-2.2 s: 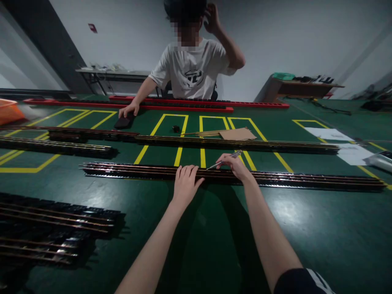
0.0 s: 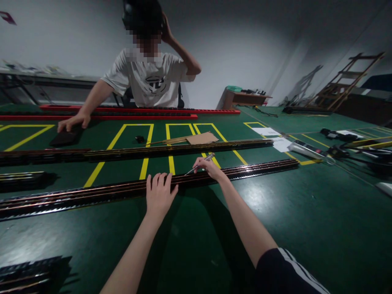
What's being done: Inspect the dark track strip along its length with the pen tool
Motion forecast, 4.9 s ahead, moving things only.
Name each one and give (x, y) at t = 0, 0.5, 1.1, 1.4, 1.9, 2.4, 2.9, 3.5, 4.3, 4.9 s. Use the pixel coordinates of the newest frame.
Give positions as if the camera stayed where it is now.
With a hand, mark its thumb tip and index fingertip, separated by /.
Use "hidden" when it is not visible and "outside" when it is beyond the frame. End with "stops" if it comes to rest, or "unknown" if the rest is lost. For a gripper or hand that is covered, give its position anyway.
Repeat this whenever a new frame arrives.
long dark track strip with copper rails: (167, 185) (164, 185) (163, 184) (164, 185) (164, 185) (163, 185) (164, 184) (161, 185) (157, 185) (157, 185)
left hand: (176, 184)/(171, 175) (171, 184)/(171, 175) (166, 185)/(171, 175) (167, 186)/(173, 177) (174, 185)/(174, 177) (176, 185)/(174, 177) (177, 184)/(173, 177) (173, 185)/(173, 176) (168, 186)/(174, 176) (172, 185)/(174, 176)

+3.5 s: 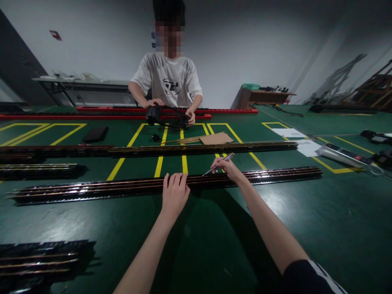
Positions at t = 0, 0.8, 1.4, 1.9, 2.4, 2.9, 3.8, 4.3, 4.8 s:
long dark track strip with copper rails: (174, 184) (171, 184) (170, 184) (170, 184) (170, 184) (168, 184) (160, 185) stops
left hand: (186, 184)/(186, 175) (181, 185)/(187, 175) (185, 185)/(187, 176) (191, 185)/(187, 176) (190, 184)/(187, 176) (188, 184)/(186, 176) (178, 188)/(188, 176) (186, 186)/(188, 175) (189, 184)/(188, 176)

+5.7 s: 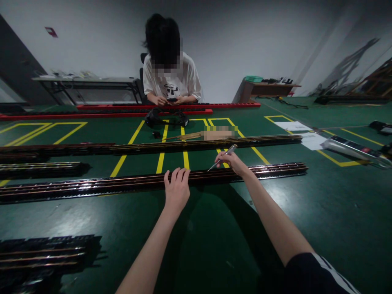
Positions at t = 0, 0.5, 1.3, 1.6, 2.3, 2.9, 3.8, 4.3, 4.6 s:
long dark track strip with copper rails: (154, 182) (154, 182) (152, 182) (153, 182) (153, 182) (143, 182) stops

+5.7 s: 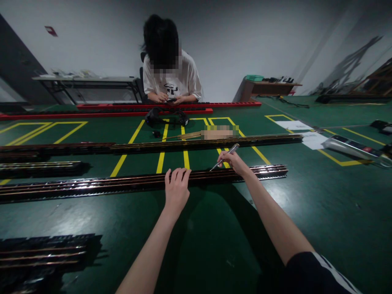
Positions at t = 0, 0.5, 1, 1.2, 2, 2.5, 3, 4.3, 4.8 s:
long dark track strip with copper rails: (132, 184) (132, 184) (132, 183) (132, 183) (127, 184) (123, 184) stops
left hand: (182, 181)/(190, 171) (181, 182)/(190, 172) (192, 181)/(190, 171) (191, 181)/(190, 171) (187, 181)/(191, 170) (185, 182)/(191, 171) (183, 182)/(190, 170) (184, 182)/(190, 171) (192, 181)/(190, 171)

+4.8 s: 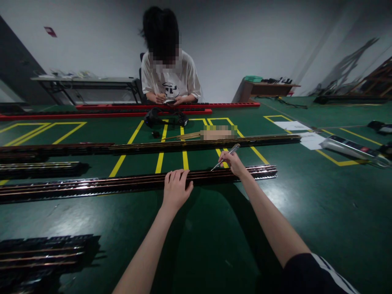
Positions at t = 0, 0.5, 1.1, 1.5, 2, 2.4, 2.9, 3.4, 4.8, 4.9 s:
long dark track strip with copper rails: (120, 185) (120, 185) (117, 186) (116, 185) (116, 185) (112, 185) (106, 186) stops
left hand: (191, 181)/(189, 172) (191, 180)/(188, 172) (187, 179)/(186, 171) (186, 179)/(187, 171) (186, 180)/(187, 171) (184, 180)/(188, 171) (178, 181)/(184, 171) (180, 180)/(186, 171) (188, 181)/(187, 171) (188, 181)/(187, 171)

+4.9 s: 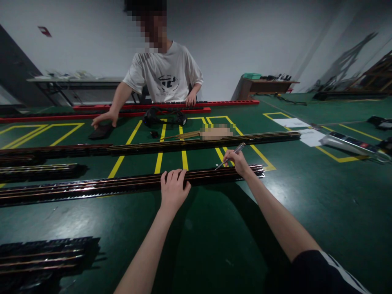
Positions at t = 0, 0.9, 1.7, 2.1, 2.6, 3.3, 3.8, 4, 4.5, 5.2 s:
long dark track strip with copper rails: (104, 188) (104, 187) (98, 187) (93, 188) (89, 189) (86, 188) stops
left hand: (188, 180)/(186, 171) (188, 180)/(187, 170) (183, 181)/(189, 170) (179, 182)/(187, 170) (178, 182)/(186, 170) (179, 182)/(186, 170) (178, 182)/(186, 170) (181, 181)/(187, 170) (189, 179)/(187, 170) (186, 179)/(187, 170)

